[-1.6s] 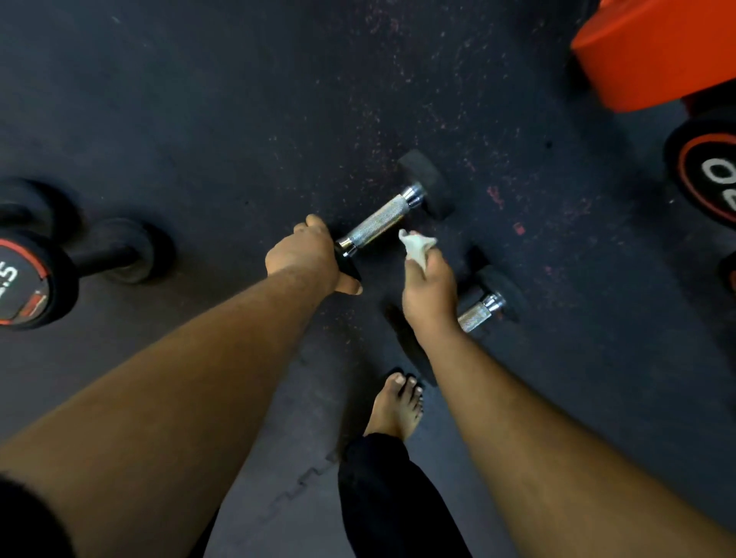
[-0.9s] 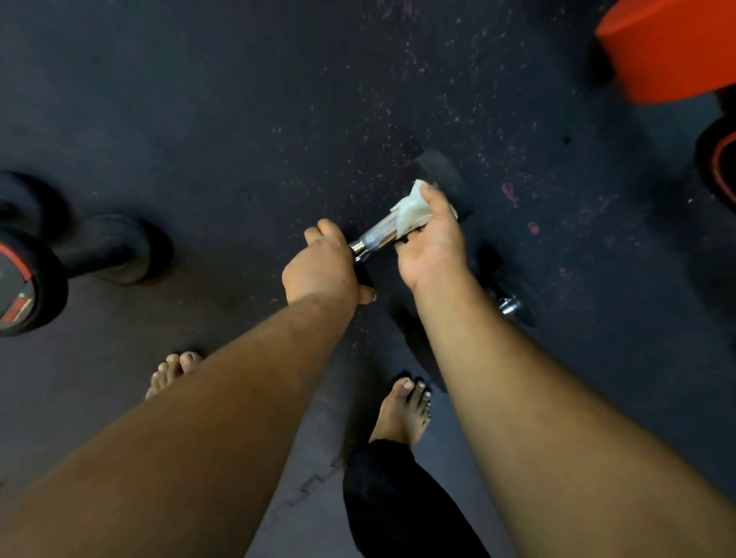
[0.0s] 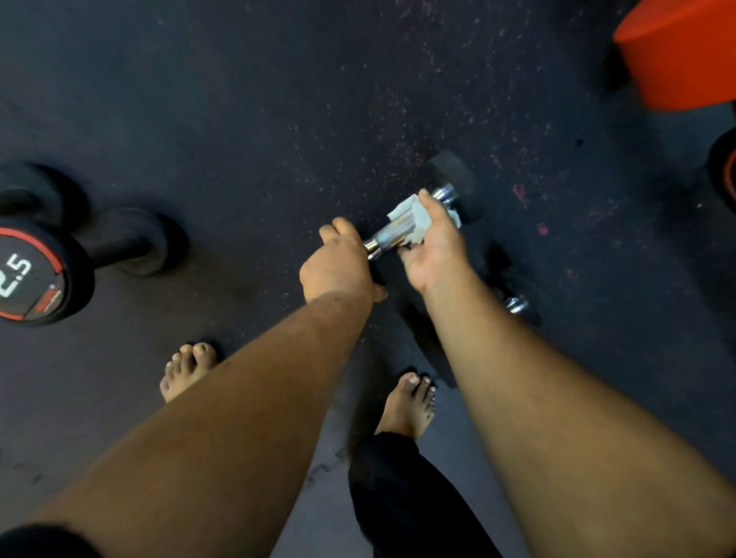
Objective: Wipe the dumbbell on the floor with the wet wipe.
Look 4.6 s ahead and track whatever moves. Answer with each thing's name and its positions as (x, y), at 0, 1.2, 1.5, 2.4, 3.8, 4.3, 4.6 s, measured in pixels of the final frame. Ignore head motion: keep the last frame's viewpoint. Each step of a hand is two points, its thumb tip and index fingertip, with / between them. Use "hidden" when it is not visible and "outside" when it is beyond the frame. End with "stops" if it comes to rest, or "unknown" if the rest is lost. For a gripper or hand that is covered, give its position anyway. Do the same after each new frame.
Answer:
white wet wipe: (414, 219) (384, 254) (377, 263) (418, 265) (309, 169) (428, 340) (483, 340)
black 2.5 dumbbell with chrome handle: (404, 225) (408, 225) (408, 226) (402, 220) (248, 171) stops
left hand: (384, 294)/(337, 232) (378, 292)/(334, 228) (378, 291)/(330, 223) (386, 296)/(336, 206) (163, 150)/(188, 155) (334, 307)/(328, 312) (447, 365)/(408, 337)
right hand: (413, 192)/(410, 199) (376, 239)/(372, 240) (400, 257)/(386, 236) (423, 277)/(418, 258) (278, 158)/(281, 165) (431, 337)/(409, 330) (490, 363)/(486, 327)

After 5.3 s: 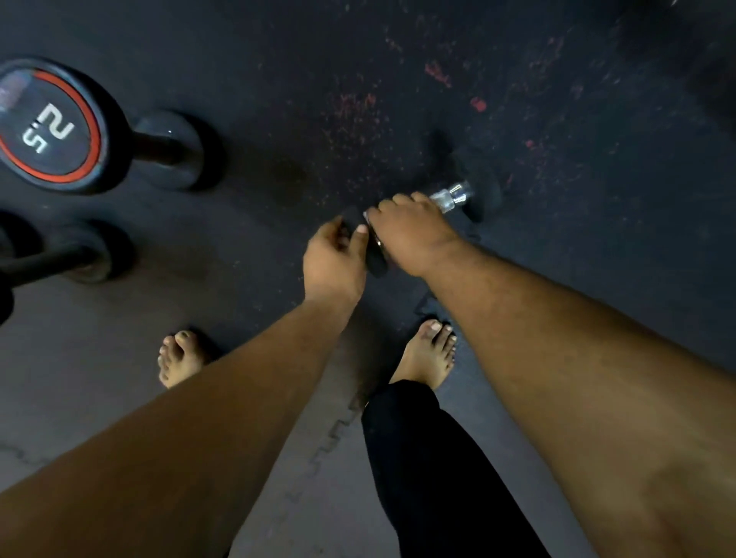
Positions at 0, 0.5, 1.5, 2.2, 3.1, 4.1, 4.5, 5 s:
white wet wipe: (394, 227) (373, 217) (364, 238) hidden (354, 245) (368, 226) (367, 256) (382, 270)
black 2.5 dumbbell with chrome handle: (419, 214) (392, 214) (390, 231) (388, 255) (389, 254) (389, 251) (388, 255) (387, 287)
left hand: (361, 224)/(351, 225) (336, 194)/(312, 171) (343, 238)/(328, 206) (336, 227)/(331, 228) (338, 221)/(331, 230) (338, 217)/(332, 230) (337, 222)/(331, 229) (339, 267)/(330, 274)
right hand: (380, 225)/(374, 212) (370, 245)/(365, 198) (385, 269)/(378, 220) (349, 259)/(349, 249) (368, 262)/(366, 243) (371, 264)/(383, 233) (373, 274)/(374, 251) (390, 290)/(385, 261)

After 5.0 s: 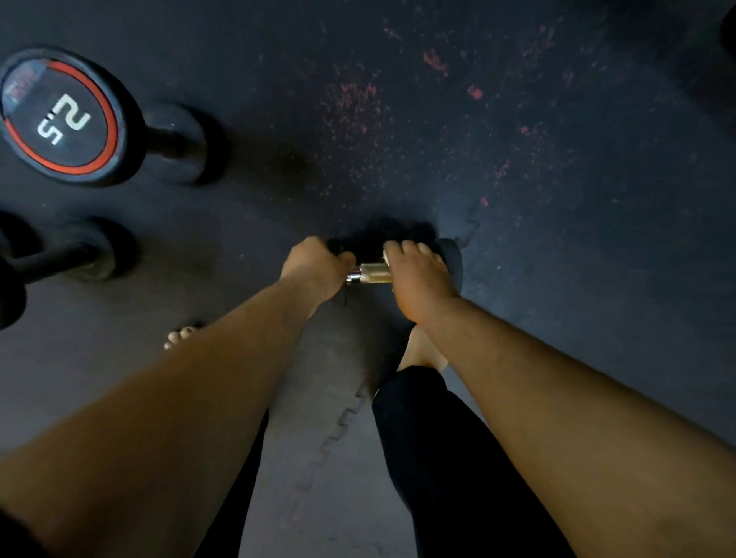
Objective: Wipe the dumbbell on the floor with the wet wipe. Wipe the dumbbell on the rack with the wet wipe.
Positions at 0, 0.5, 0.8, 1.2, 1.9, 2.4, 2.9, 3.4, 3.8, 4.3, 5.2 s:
white wet wipe: (388, 257) (353, 281) (355, 278) (358, 274) (364, 266) (410, 290) (259, 250) (185, 259) hidden hidden hidden
black 2.5 dumbbell with chrome handle: (393, 273) (390, 289) (390, 287) (389, 286) (342, 265) (360, 258) (199, 220) (51, 230) hidden hidden hidden
left hand: (347, 255)/(337, 262) (350, 295)/(331, 264) (350, 290)/(330, 257) (365, 285)/(335, 246) (317, 244)/(292, 230) (303, 240)/(321, 244) (139, 222)/(156, 221) (71, 238)/(128, 242) unknown
right hand: (396, 276)/(390, 248) (355, 294)/(354, 279) (364, 291)/(363, 274) (398, 288)/(390, 273) (363, 273)/(353, 250) (400, 218)/(391, 249) (216, 166)/(215, 199) (168, 252)/(141, 181) unknown

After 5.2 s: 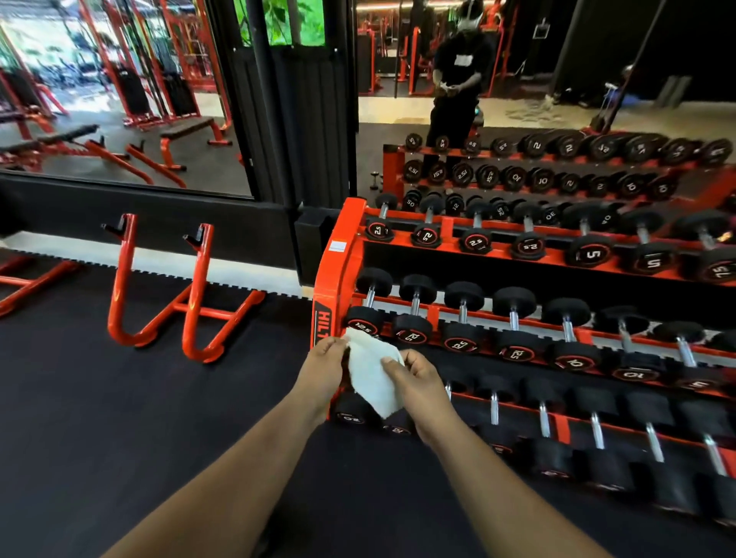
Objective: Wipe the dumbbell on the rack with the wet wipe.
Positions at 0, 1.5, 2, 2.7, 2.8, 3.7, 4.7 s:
white wet wipe: (373, 370) (432, 251) (437, 231) (407, 204) (410, 203) (411, 201) hidden
left hand: (346, 340)/(359, 348) (422, 237)/(419, 231) (422, 215)/(416, 213) (401, 206)/(399, 191) (399, 201)/(400, 193) (403, 202)/(406, 204) (393, 227)/(363, 223)
right hand: (385, 358)/(385, 368) (447, 246)/(449, 233) (450, 230)/(446, 216) (418, 206)/(416, 195) (420, 200)/(419, 196) (412, 198)/(410, 198) (379, 221)/(375, 227)

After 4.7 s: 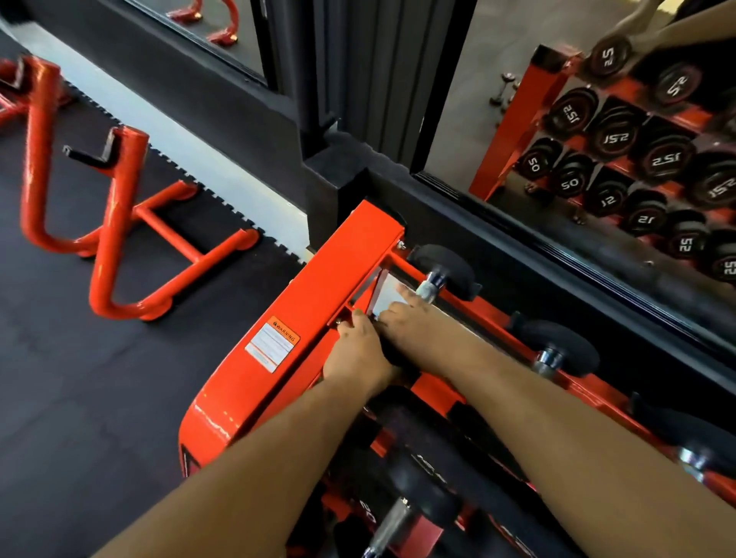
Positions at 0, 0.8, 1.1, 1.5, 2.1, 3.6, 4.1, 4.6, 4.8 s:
left hand: (415, 383)/(355, 311) (407, 377)/(355, 296) (409, 380)/(355, 297) (410, 379)/(356, 296) (409, 379)/(354, 296) (414, 373)/(360, 296) stops
right hand: (393, 334)/(384, 328) (400, 338)/(389, 329) (413, 345)/(392, 326) (418, 342)/(396, 312) (412, 320)/(406, 299) (416, 270)/(412, 278) (408, 265)/(409, 274) (420, 268)/(415, 275) (417, 272)/(410, 279)

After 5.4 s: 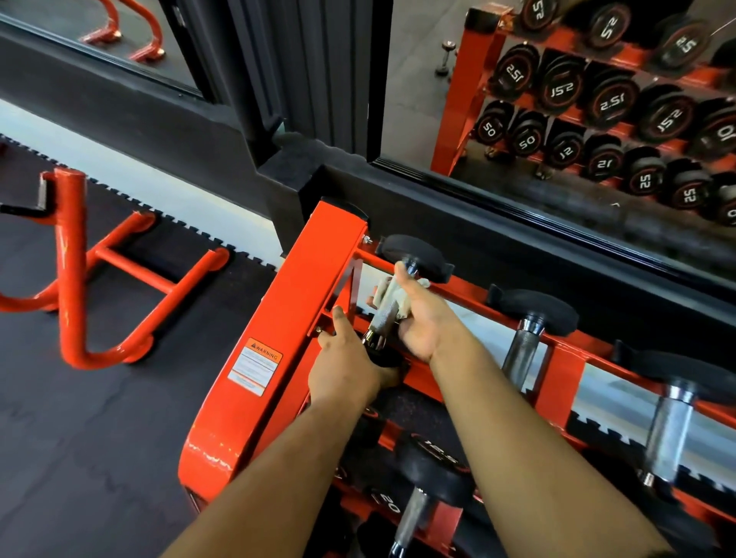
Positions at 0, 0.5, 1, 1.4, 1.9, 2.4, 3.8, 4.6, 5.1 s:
white wet wipe: (397, 296) (409, 312) (396, 330) (395, 322) (504, 402) hidden hidden (499, 371) (508, 370)
left hand: (404, 373)/(335, 302) (404, 371)/(332, 303) (349, 349)/(328, 302) (406, 378)/(320, 326) (553, 449)/(467, 406) (542, 452)/(465, 404) (536, 441)/(456, 391) (542, 448)/(467, 401) (547, 450)/(467, 400)
right hand: (393, 266)/(377, 288) (387, 300)/(377, 310) (376, 333)/(376, 338) (402, 335)/(391, 332) (535, 402)/(494, 384) (523, 410)/(485, 383) (504, 381)/(484, 374) (503, 361)/(499, 341) (530, 369)/(521, 325)

